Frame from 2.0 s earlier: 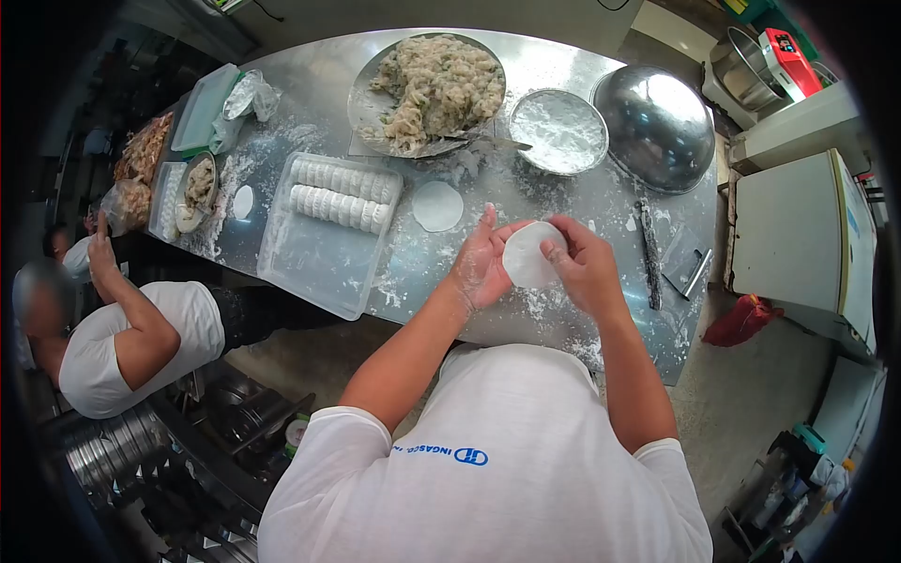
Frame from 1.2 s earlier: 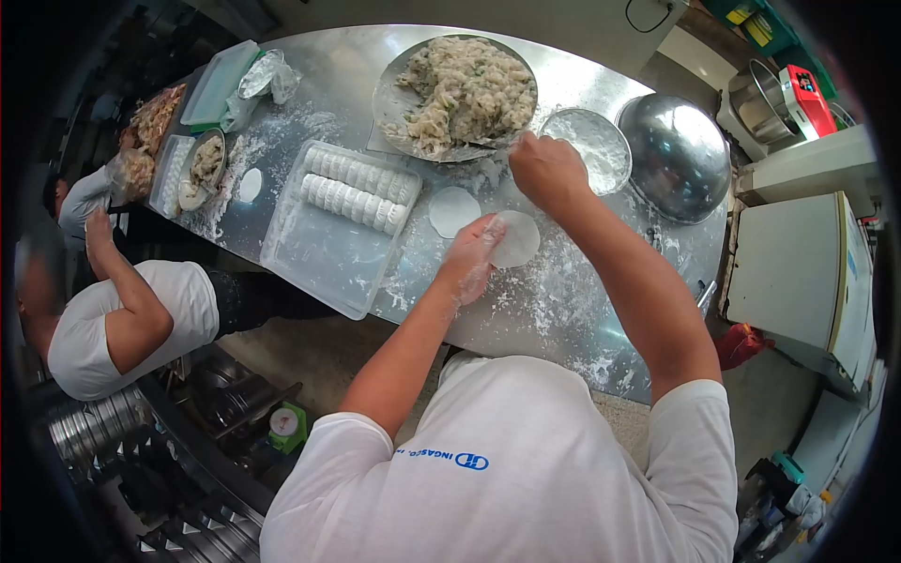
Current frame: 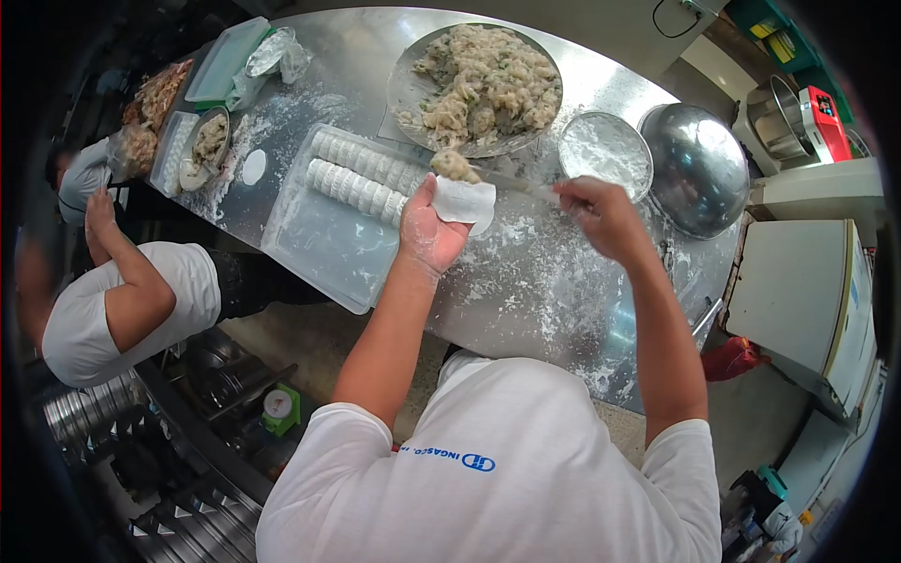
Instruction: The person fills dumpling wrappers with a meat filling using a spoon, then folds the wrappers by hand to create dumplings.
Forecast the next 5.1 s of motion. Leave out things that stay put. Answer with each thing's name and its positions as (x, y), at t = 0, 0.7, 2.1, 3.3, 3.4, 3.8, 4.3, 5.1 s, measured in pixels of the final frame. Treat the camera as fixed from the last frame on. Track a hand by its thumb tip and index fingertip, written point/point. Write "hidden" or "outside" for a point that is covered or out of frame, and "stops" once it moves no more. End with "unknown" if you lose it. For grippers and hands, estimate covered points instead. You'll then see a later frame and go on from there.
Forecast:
round white dumpling wrapper: (465, 203) (472, 223) (476, 219) (486, 224) (481, 221) (477, 224) (437, 208) (564, 296)
flat metal filling spatula: (524, 187) (552, 238) (538, 220) (540, 231) (548, 227) (538, 221) (529, 151) (542, 166)
left hand: (428, 174)/(454, 167) (443, 197)/(476, 199) (449, 187)/(482, 190) (466, 195)/(501, 202) (455, 193)/(490, 198) (450, 191)/(492, 200) (407, 192)/(436, 187) (589, 341)/(584, 269)
right hand: (567, 203)/(554, 189) (602, 258)/(590, 247) (595, 226)/(580, 216) (602, 244)/(586, 232) (606, 240)/(590, 228) (594, 233)/(579, 223) (591, 181)/(577, 173) (607, 312)/(633, 301)

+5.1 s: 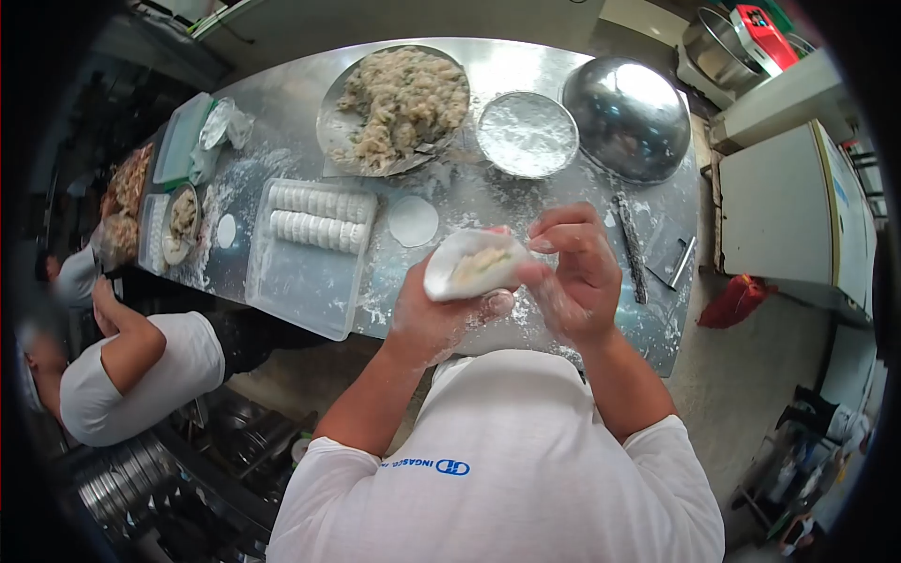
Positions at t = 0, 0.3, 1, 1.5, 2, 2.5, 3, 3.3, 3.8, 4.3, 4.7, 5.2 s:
round white dumpling wrapper: (474, 266) (494, 315) (504, 328) (506, 328) (513, 327) (518, 332) (527, 338) (528, 335) (531, 330) (540, 334) (546, 328) (553, 328)
left hand: (508, 302)/(494, 236) (523, 358)/(519, 270) (538, 369)/(543, 290) (545, 370)/(555, 294) (554, 375)/(550, 287) (565, 383)/(560, 301) (565, 393)/(571, 307) (560, 374)/(574, 300) (554, 367)/(571, 293) (558, 368)/(581, 300) (561, 359)/(578, 295) (558, 357)/(580, 294)
right hand: (514, 267)/(535, 248) (533, 330)/(546, 297) (550, 327)/(561, 310) (549, 337)/(563, 327) (552, 343)/(565, 334) (552, 342)/(566, 331) (559, 344)/(573, 333) (558, 350)/(573, 340) (561, 347)/(577, 335) stops

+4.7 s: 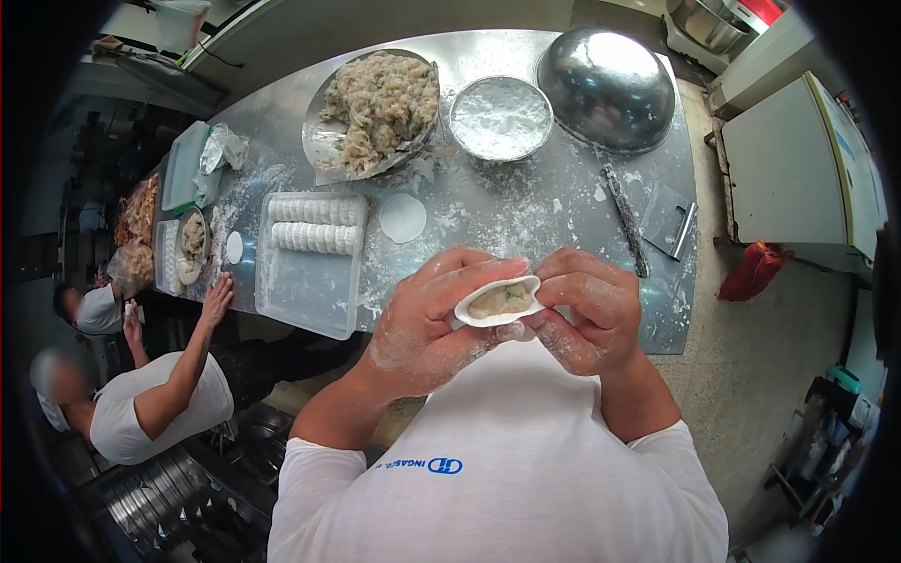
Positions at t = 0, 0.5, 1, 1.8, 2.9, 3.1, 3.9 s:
round white dumpling wrapper: (500, 303) (505, 302) (511, 295) (521, 298) stops
left hand: (520, 335)/(527, 265) (516, 333)/(527, 263) (518, 326)/(520, 259) (506, 321)/(532, 258) stops

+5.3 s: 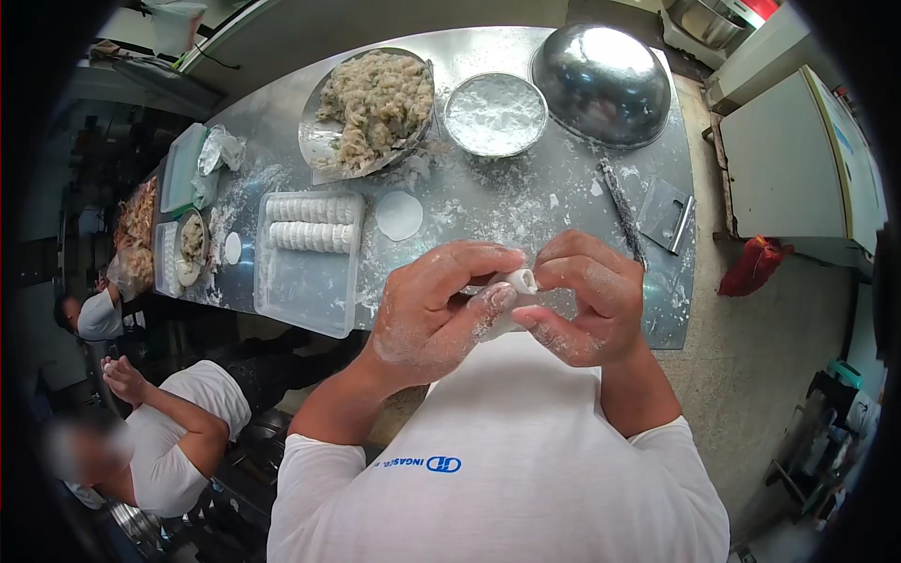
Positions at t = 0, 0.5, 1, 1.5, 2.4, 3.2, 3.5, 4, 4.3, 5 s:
round white dumpling wrapper: (517, 289) (518, 291) (517, 296) (516, 299) (509, 245) (289, 231) (257, 236) (265, 231) stops
left hand: (499, 294)/(517, 259) (494, 294)/(517, 267) (504, 296)/(518, 274) (493, 301)/(512, 278) (492, 255)/(497, 213) (299, 237)/(288, 217) (260, 239)/(258, 223) (266, 238)/(260, 219) (268, 243)/(265, 219) (323, 222)/(313, 206)
right hand: (519, 300)/(536, 287) (517, 297)/(533, 284) (519, 294)/(538, 281) (518, 296)/(533, 288) (532, 226)/(502, 212) (520, 232)/(501, 227) (525, 247)/(512, 243) (527, 257)/(519, 253) stops

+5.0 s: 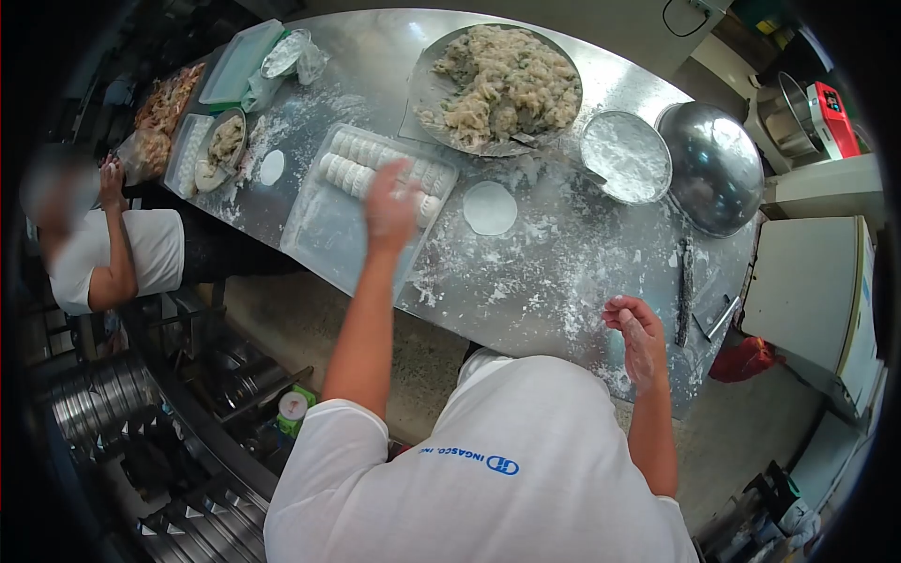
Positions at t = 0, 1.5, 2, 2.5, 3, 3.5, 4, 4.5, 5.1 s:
flat metal filling spatula: (560, 159) (560, 159) (560, 159) (560, 159) (552, 140) (557, 143) (567, 135) (538, 198) (544, 212)
round white dumpling wrapper: (490, 208) (597, 281) (570, 259) (556, 242) (530, 225) (495, 195) (482, 188) (486, 196) (493, 206)
left hand: (413, 185)/(406, 162) (592, 248)/(595, 244) (558, 211)/(619, 236) (545, 216)/(581, 219) (529, 232)/(532, 213) (482, 178)/(493, 176) (467, 172)/(479, 168) (453, 178)/(484, 174) (466, 182)/(494, 182)
right hand: (622, 312)/(613, 302) (620, 280)/(616, 271) (565, 307)/(583, 247) (616, 247)/(639, 214) (583, 160)/(586, 166) (596, 152)/(587, 154) (608, 140)/(604, 143) (585, 210)/(573, 201) (601, 224)/(589, 214)

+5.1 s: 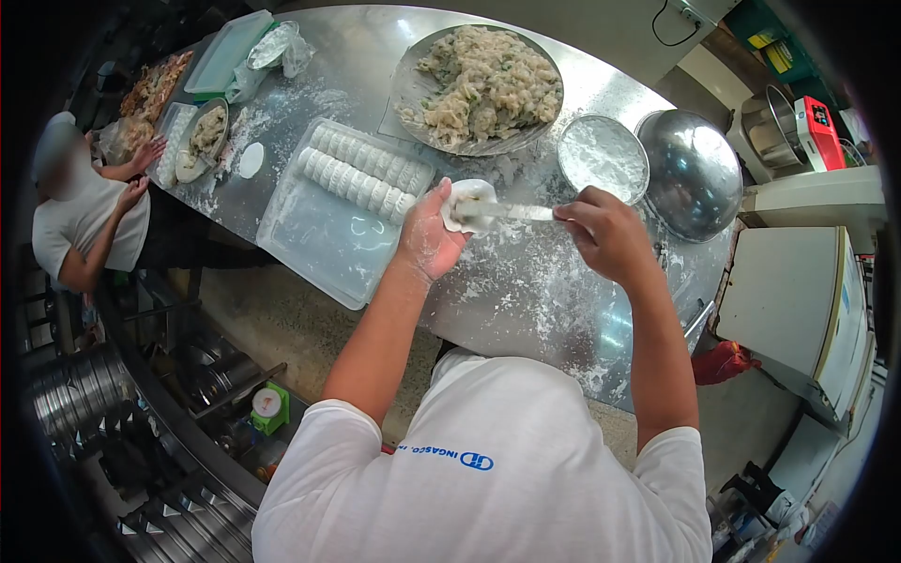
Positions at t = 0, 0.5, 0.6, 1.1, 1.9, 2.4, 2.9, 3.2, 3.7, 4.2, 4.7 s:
flat metal filling spatula: (518, 213) (532, 176) (547, 129) (541, 135) (542, 181) (550, 225) (555, 215) (550, 172) (548, 139) (528, 191) (551, 222)
round white dumpling wrapper: (469, 205) (449, 193) (447, 189) (455, 189) (477, 196) (495, 218) (485, 214) (459, 198) (452, 199) (470, 203) (484, 223)
left hand: (442, 180)/(470, 182) (421, 175)/(444, 172) (419, 173)/(439, 168) (433, 171)/(447, 169) (452, 171)/(481, 173) (471, 188)/(501, 195) (460, 183)/(491, 189) (426, 175)/(454, 173) (432, 183)/(445, 180) (441, 176)/(474, 178) (463, 186)/(496, 197)
right hand: (575, 226)/(563, 215) (587, 184)/(575, 180) (590, 149)/(579, 145) (585, 139)/(566, 137) (592, 184)/(583, 178) (603, 233)/(594, 223) (607, 233)/(601, 224) (607, 187)/(596, 182) (596, 139)/(579, 137) (587, 195)/(577, 186) (607, 233)/(598, 223)

